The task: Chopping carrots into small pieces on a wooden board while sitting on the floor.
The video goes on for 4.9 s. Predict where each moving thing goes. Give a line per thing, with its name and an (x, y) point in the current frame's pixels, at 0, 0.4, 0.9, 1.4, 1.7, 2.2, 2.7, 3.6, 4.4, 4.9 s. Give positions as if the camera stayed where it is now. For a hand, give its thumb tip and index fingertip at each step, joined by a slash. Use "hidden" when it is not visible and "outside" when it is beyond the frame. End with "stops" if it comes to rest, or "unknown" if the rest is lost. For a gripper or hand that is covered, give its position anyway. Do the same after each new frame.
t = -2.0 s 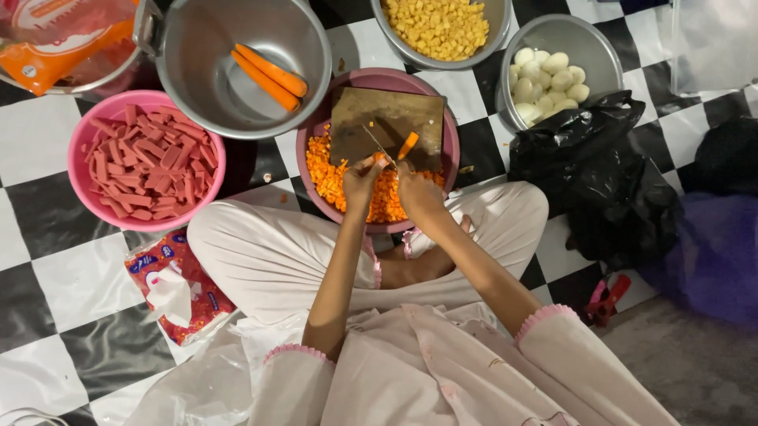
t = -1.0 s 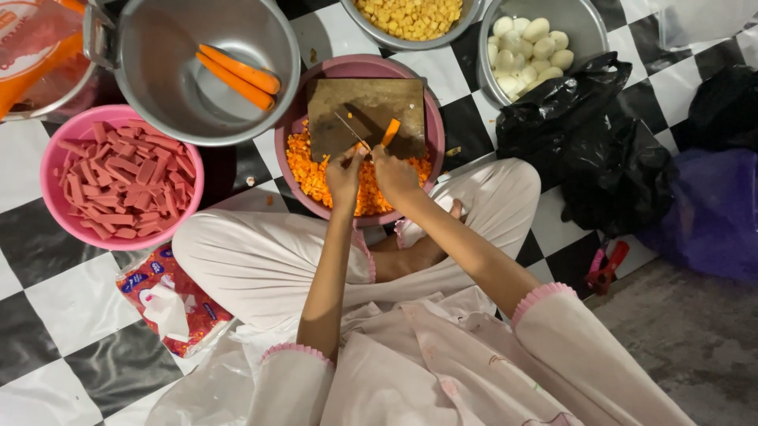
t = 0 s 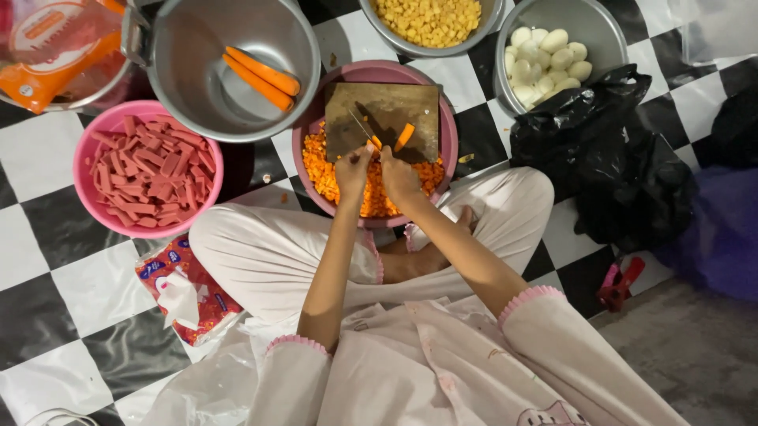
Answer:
kitchen knife: (366, 130) (369, 130) (369, 128) (378, 150) (379, 138) (372, 148) (372, 145) (384, 152) stops
short carrot piece: (374, 143) (376, 145) (377, 143) (369, 157) (367, 156) (372, 156) (373, 152) (381, 161) stops
left hand: (371, 143)/(369, 149) (373, 146)/(370, 152) (375, 145)/(370, 152) (366, 152)/(362, 151) (370, 157)/(364, 152) (375, 160)/(367, 155) (374, 154)/(370, 155) (343, 163)/(345, 160) (390, 114)/(381, 103) (386, 109)/(380, 105)
right hand: (393, 171)/(388, 146) (394, 171)/(388, 146) (393, 169)/(389, 144) (387, 172)/(396, 163) (393, 171)/(396, 156) (405, 177)/(403, 166) (407, 172)/(403, 168) (406, 182)/(409, 167) (404, 178)/(404, 164) (406, 173)/(406, 162)

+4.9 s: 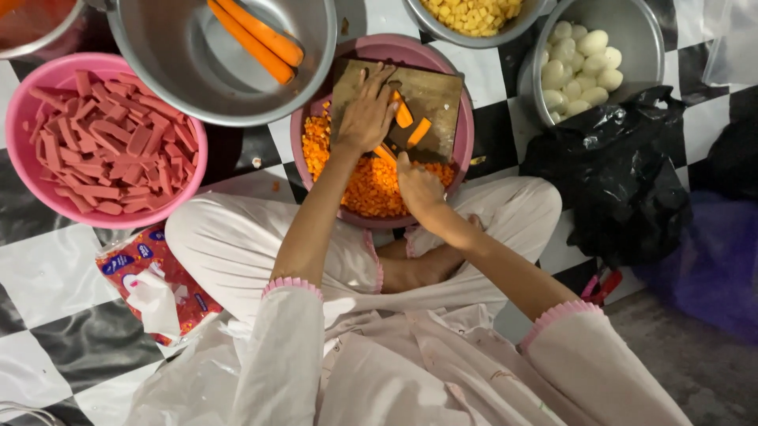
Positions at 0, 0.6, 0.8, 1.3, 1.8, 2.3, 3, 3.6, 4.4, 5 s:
kitchen knife: (387, 149) (385, 155) (384, 159) (399, 147) (389, 145) (382, 152) (364, 138) (364, 127) (388, 133) (368, 137)
short carrot piece: (384, 154) (384, 154) (384, 154) (398, 149) (390, 157) (375, 166) (365, 151) (386, 146) (349, 145) (356, 138)
left hand: (397, 101)/(388, 94) (396, 106)/(392, 93) (395, 106)/(393, 93) (369, 143)/(350, 135) (397, 173)/(380, 170) (386, 176)/(376, 171) (372, 160)/(361, 145) (376, 154)/(374, 146) (347, 147)/(340, 141) (362, 130)/(351, 122)
right hand: (408, 172)/(410, 160) (398, 173)/(404, 166) (397, 176)/(403, 168) (402, 169)/(409, 157) (396, 190)/(402, 163) (397, 195)/(400, 169) (388, 185)/(388, 162) (384, 183)/(385, 157) (394, 178)/(402, 163) (384, 177)/(385, 163)

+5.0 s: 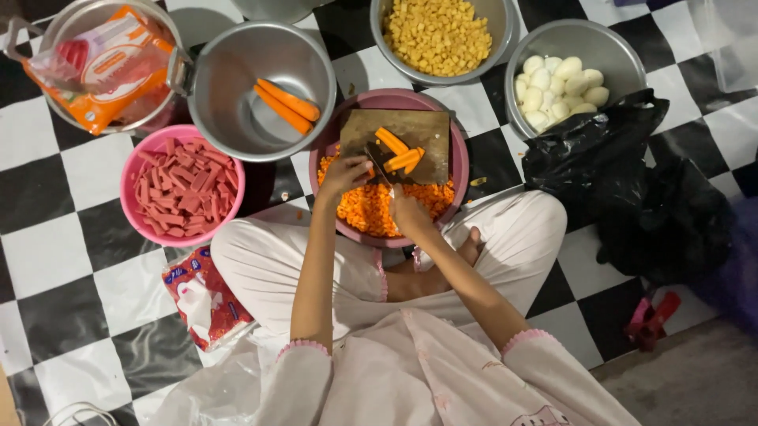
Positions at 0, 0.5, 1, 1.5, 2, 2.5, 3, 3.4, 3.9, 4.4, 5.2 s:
kitchen knife: (380, 169) (375, 160) (370, 160) (370, 161) (373, 170) (389, 174) (460, 160) (471, 161) (455, 155) (403, 155) (370, 163)
long peeled carrot: (284, 110) (284, 110) (284, 110) (284, 110) (284, 110) (284, 110) (284, 110) (281, 100) (266, 69) (363, 157) (370, 155)
left hand: (371, 163)/(366, 159) (374, 170)/(364, 169) (373, 168)/(363, 169) (370, 166)/(362, 168) (374, 169)/(366, 170) (355, 167)/(353, 172) (373, 141)/(374, 135) (278, 84)/(260, 90) (286, 91)/(278, 90) (352, 189)/(345, 174) (352, 179)/(344, 170)
right hand: (395, 202)/(398, 191) (383, 196)/(388, 183) (383, 197)/(387, 182) (385, 196)/(387, 183) (390, 200)/(390, 187) (396, 197)/(398, 187) (446, 188)/(456, 181) (451, 189)/(458, 181) (439, 184)/(450, 176) (412, 190)/(418, 182) (397, 185)/(398, 176)

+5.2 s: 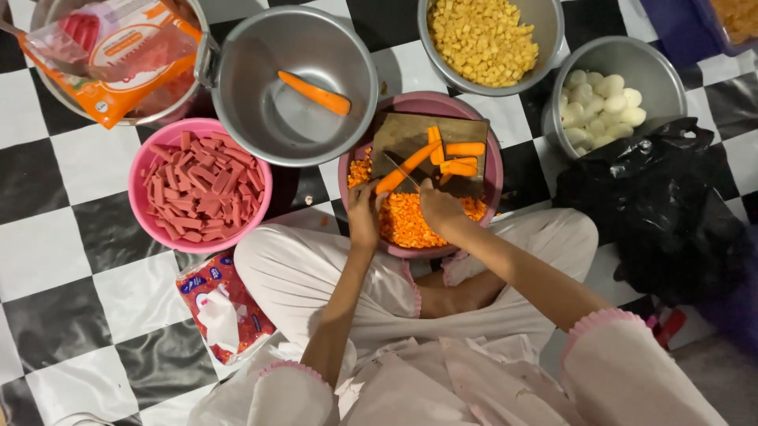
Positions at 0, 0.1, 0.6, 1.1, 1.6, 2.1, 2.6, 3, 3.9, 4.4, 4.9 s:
long peeled carrot: (407, 167) (407, 168) (423, 157) stops
left hand: (387, 191)/(378, 181) (387, 191)/(378, 181) (390, 200)/(385, 186) (402, 187)/(387, 175) (397, 174)/(388, 181) (403, 170)/(394, 181) (395, 176)/(388, 186) (399, 179)/(388, 189) (398, 178)/(381, 180) (395, 179)/(387, 188) (399, 178)/(386, 183)
right hand: (432, 198)/(431, 187) (428, 199)/(429, 186) (416, 192)/(425, 182) (423, 197)/(422, 182) (437, 193)/(431, 183) (433, 191)/(429, 183) (434, 213)/(432, 202) (429, 202)/(427, 192) (419, 196)/(421, 185) (425, 203)/(422, 197) (425, 208)/(424, 199)

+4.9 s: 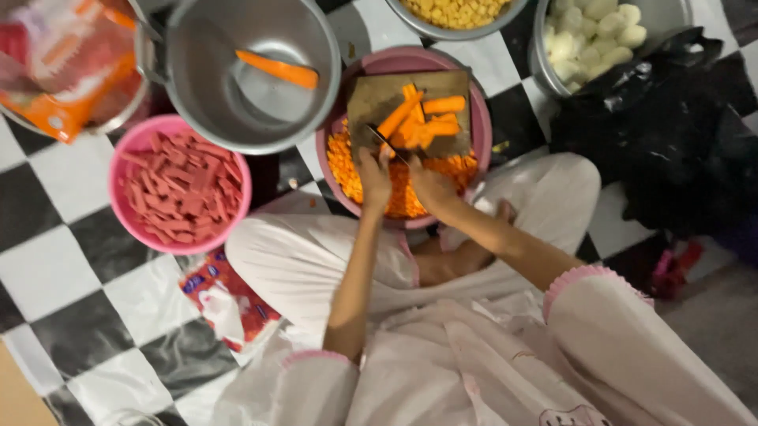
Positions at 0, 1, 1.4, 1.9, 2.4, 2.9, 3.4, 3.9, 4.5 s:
left hand: (390, 145)/(379, 152) (388, 150)/(382, 158) (390, 151)/(383, 161) (381, 153)/(378, 160) (383, 154)/(380, 160) (383, 152)/(380, 160) (386, 153)/(382, 160) (370, 156)/(374, 156) (379, 159)/(373, 165)

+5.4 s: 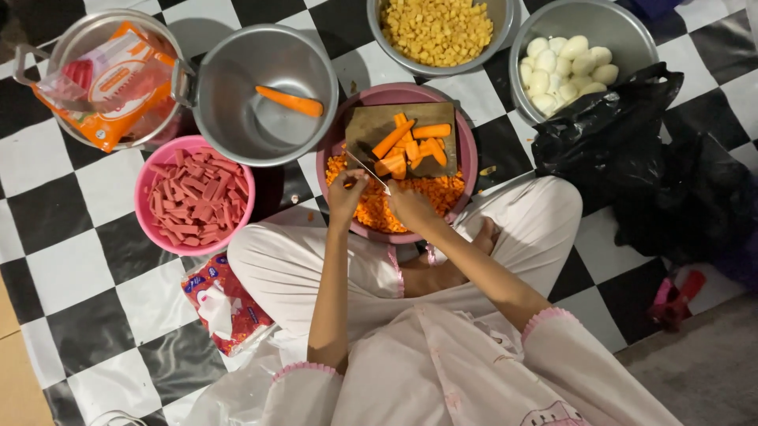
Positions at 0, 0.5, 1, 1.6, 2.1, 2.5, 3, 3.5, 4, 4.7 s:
thick carrot chunk: (361, 178) (366, 177) (368, 177) (371, 177) (381, 177) (373, 180) (377, 176) (378, 178) (378, 179) (381, 183)
left hand: (366, 177)/(362, 174) (363, 177)/(361, 175) (369, 173)/(365, 172) (370, 171)/(367, 170) (376, 180)/(372, 182) (376, 176)/(367, 176) (374, 181)/(374, 184) (372, 184)/(376, 189) (372, 182)/(371, 183) (376, 182)/(370, 183)
right hand: (390, 199)/(392, 188) (389, 197)/(389, 182) (385, 192)/(389, 179) (397, 191)/(394, 181) (410, 201)/(409, 196) (402, 200)/(398, 188) (406, 209)/(400, 196) (403, 203)/(399, 199) (400, 200)/(398, 198) (399, 197)/(397, 195)

